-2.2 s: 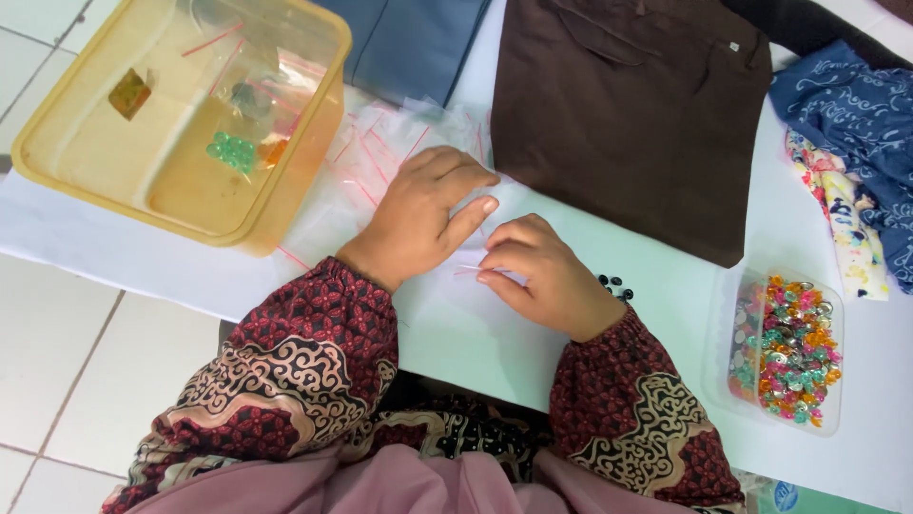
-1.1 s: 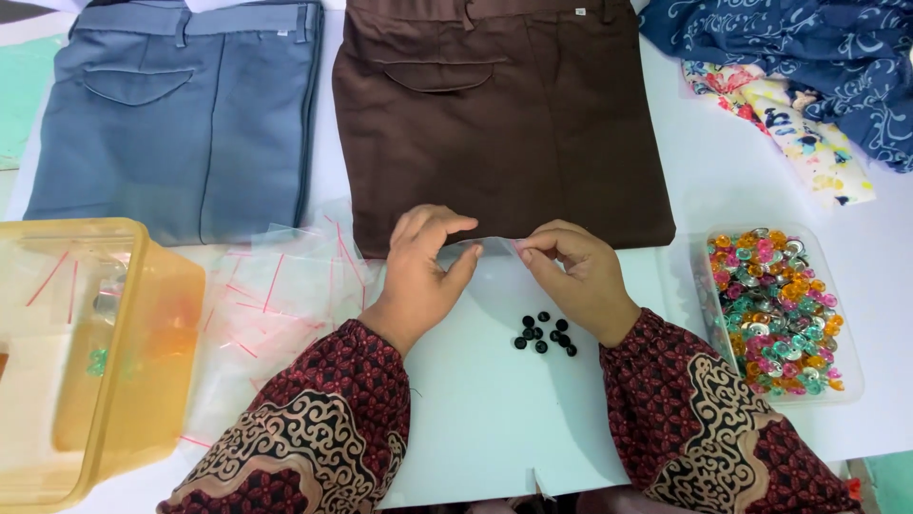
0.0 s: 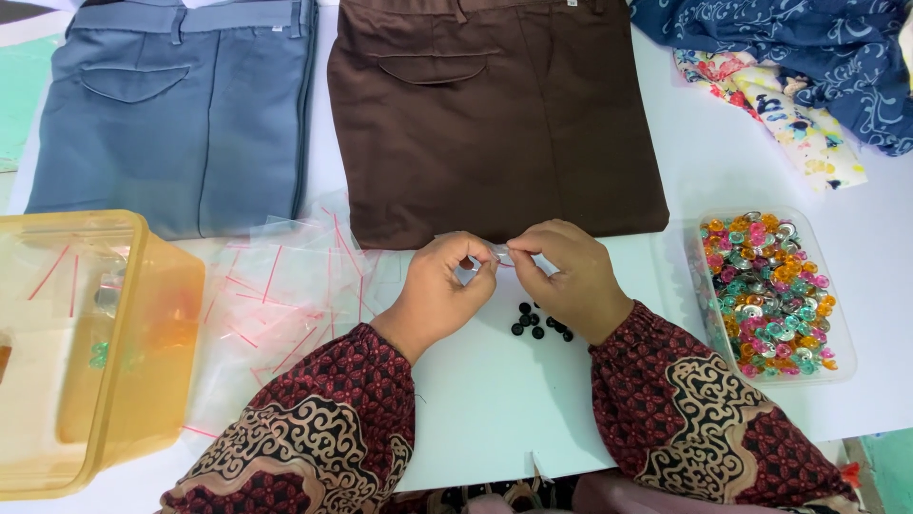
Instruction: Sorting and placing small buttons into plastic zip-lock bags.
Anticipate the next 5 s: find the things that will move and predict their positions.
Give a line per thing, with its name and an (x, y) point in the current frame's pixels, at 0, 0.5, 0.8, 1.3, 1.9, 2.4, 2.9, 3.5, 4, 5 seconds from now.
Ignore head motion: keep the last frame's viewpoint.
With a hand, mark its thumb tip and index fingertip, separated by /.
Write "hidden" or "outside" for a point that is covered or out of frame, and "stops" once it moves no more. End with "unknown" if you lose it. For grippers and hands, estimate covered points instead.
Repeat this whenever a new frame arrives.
small clear zip-lock bag: (494, 256) (479, 239) (488, 233) (496, 226) (500, 265) (494, 273) (501, 271) (488, 265) (495, 269) (480, 256)
left hand: (485, 262)/(490, 265) (474, 236)/(462, 199) (465, 232)/(458, 200) (516, 289)/(508, 217) (513, 281)/(514, 237) (514, 285)/(512, 242) (507, 274)/(514, 239) (511, 278)/(503, 231) (509, 285)/(508, 237) (509, 273)/(492, 221)
right hand: (518, 248)/(507, 248) (522, 247)/(514, 246) (527, 242)/(527, 234) (524, 246)/(517, 239) (513, 262)/(510, 260) (516, 268)/(506, 283) (494, 276)/(504, 260) (548, 282)/(538, 281) (539, 266)/(531, 271) (514, 306)/(522, 311)

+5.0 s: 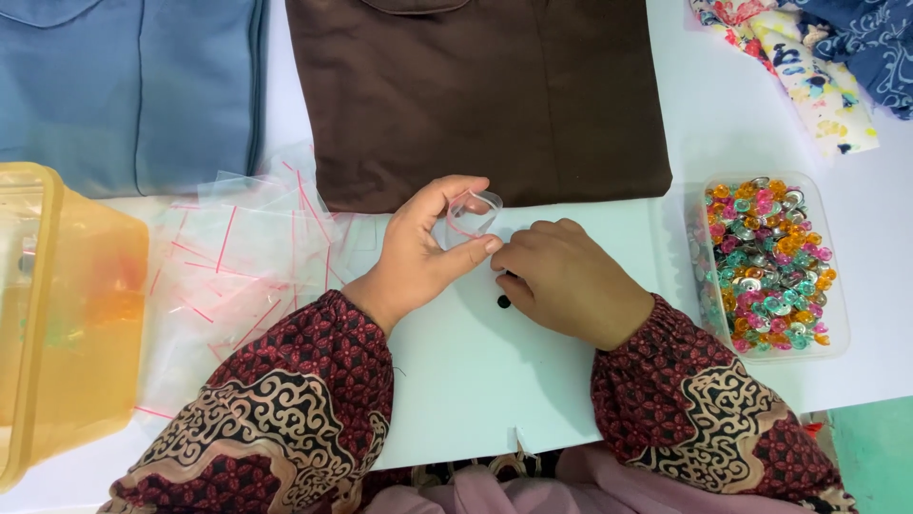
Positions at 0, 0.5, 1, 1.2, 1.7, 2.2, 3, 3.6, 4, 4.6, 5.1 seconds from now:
small clear zip-lock bag: (468, 221) (488, 256) (472, 221) (475, 223) (487, 245) (444, 197) (481, 239) (464, 212) (467, 216) (493, 256) (469, 219)
small black button: (504, 301) (504, 301) (504, 301) (504, 301) (504, 301) (504, 301) (533, 252) hidden hidden hidden hidden
left hand: (500, 241)/(482, 181) (526, 282)/(525, 218) (501, 244)/(485, 183) (502, 249)/(489, 188) (509, 263)/(509, 203) (476, 212)/(451, 157) (507, 257)/(499, 197) (492, 235)/(474, 177) (497, 238)/(477, 178) (516, 275)/(515, 213) (498, 241)/(481, 181)
right hand: (503, 275)/(512, 280) (520, 251)/(508, 245) (543, 273)/(544, 261) (544, 271)/(540, 270) (542, 252)/(545, 250) (508, 285)/(512, 279) (531, 262)/(523, 265) (526, 329)/(504, 302) (515, 306)/(512, 305) (532, 248)/(526, 234) (538, 309)/(531, 294)

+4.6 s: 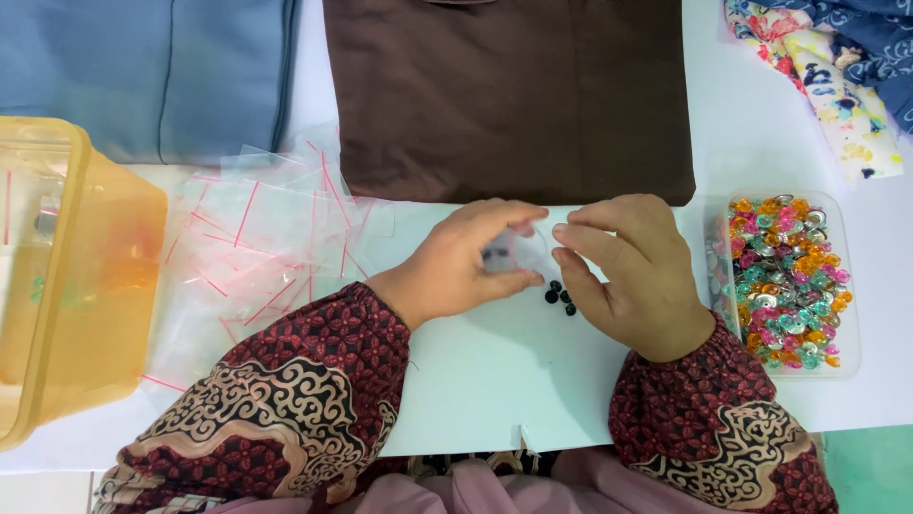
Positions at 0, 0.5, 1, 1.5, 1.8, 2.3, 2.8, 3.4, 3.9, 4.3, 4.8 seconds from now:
small clear zip-lock bag: (516, 253) (496, 213) (501, 225) (494, 209) (516, 245) (522, 254) (513, 249) (506, 235) (513, 242) (514, 250) (495, 209)
small black button: (551, 297) (553, 298) (559, 263) hidden hidden hidden hidden hidden hidden hidden hidden
small black button: (555, 286) (555, 286) (555, 286) (555, 286) (571, 266) (592, 238) hidden hidden hidden hidden hidden
small black button: (581, 289) (581, 289) (581, 289) (581, 289) (581, 289) (581, 289) (581, 289) (581, 289) (596, 229) hidden hidden
left hand: (538, 273)/(543, 211) (524, 238)/(512, 176) (529, 247)/(520, 184) (522, 233)/(507, 168) (541, 267)/(541, 204) (540, 280)/(549, 218) (539, 274)/(544, 206) (525, 263)/(531, 199) (528, 267)/(536, 206) (531, 276)/(543, 216) (526, 232)/(512, 170)
right hand: (560, 247)/(556, 232) (554, 309)/(548, 294) (554, 264)/(552, 255) (567, 244)/(570, 223) (559, 267)/(560, 257) (575, 250)/(571, 248) (585, 268)/(578, 271) (584, 291)/(573, 289) (583, 234)/(583, 218) (561, 256)/(557, 234) (556, 288)/(554, 291)

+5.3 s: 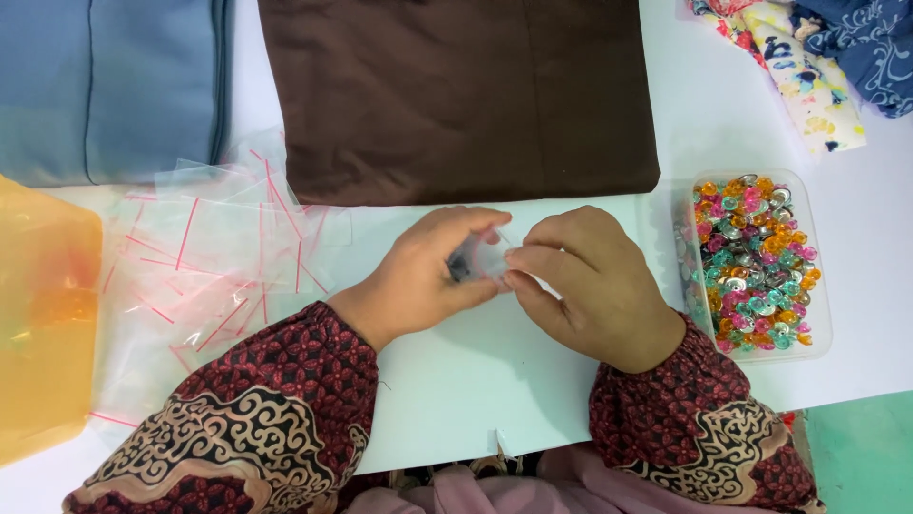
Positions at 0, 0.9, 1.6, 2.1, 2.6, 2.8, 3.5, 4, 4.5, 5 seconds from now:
small clear zip-lock bag: (481, 257) (467, 237) (470, 253) (425, 238) (385, 246) (391, 237) (385, 231) (404, 198) (408, 202) (415, 207)
left hand: (501, 281)/(505, 216) (496, 264)/(487, 195) (491, 276)/(491, 214) (423, 231)/(427, 213) (376, 235)/(384, 236) (373, 227)/(383, 233) (345, 217)/(361, 229) (401, 258)/(390, 203) (406, 265)/(392, 198) (405, 257)/(404, 206)
right hand: (510, 271)/(507, 261) (530, 264)/(514, 275) (477, 276)/(479, 265) (456, 243)/(456, 240) (411, 224)/(417, 202) (423, 213)/(425, 190) (382, 263)/(391, 237) (417, 225)/(425, 213) (429, 258)/(435, 199) (427, 268)/(433, 206)

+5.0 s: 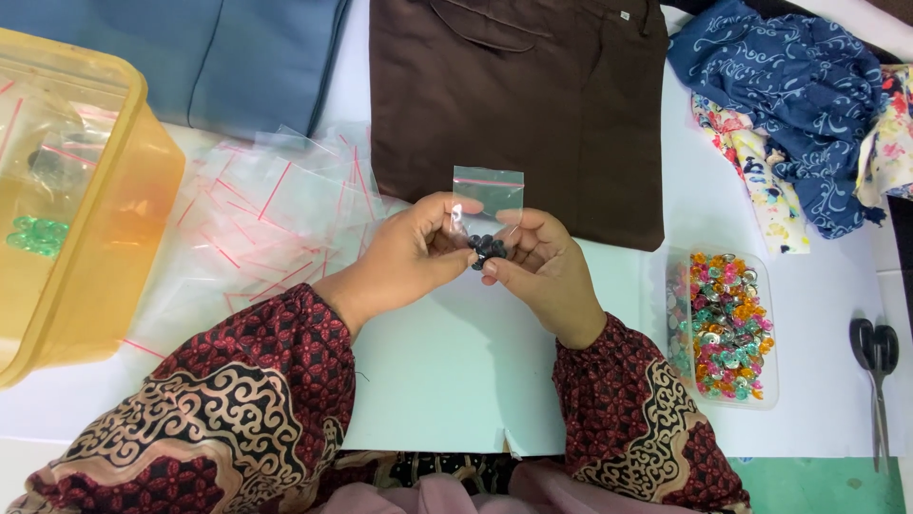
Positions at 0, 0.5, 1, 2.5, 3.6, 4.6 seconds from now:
small clear zip-lock bag: (486, 214) (485, 218) (488, 223) (479, 244) stops
left hand: (468, 254)/(477, 211) (469, 261)/(479, 216) (463, 236)/(477, 228) (463, 235)/(482, 230) (472, 239)/(478, 253) (468, 234)/(476, 243)
right hand: (485, 267)/(500, 217) (487, 255)/(494, 225) (497, 243)/(497, 230) (517, 234)/(512, 236) stops

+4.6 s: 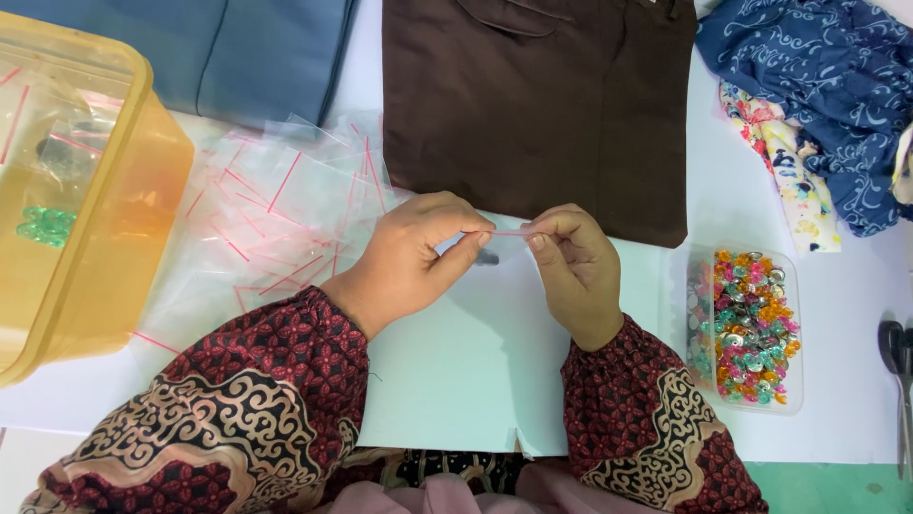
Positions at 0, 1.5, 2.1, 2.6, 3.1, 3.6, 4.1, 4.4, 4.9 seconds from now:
small clear zip-lock bag: (501, 243) (506, 207) (489, 219) (493, 231) (498, 245) (518, 259) (217, 283) outside outside
left hand: (483, 230)/(492, 240) (475, 242)/(488, 219) (469, 240)/(487, 211) (481, 255)/(490, 220) (482, 221)/(488, 222) (465, 253)/(480, 255) outside outside outside
right hand: (537, 232)/(531, 234) (509, 252)/(526, 200) (509, 247)/(519, 200) (501, 252)/(512, 207) (531, 225)/(523, 212) (535, 252)/(538, 249) (51, 304)/(16, 313) outside outside

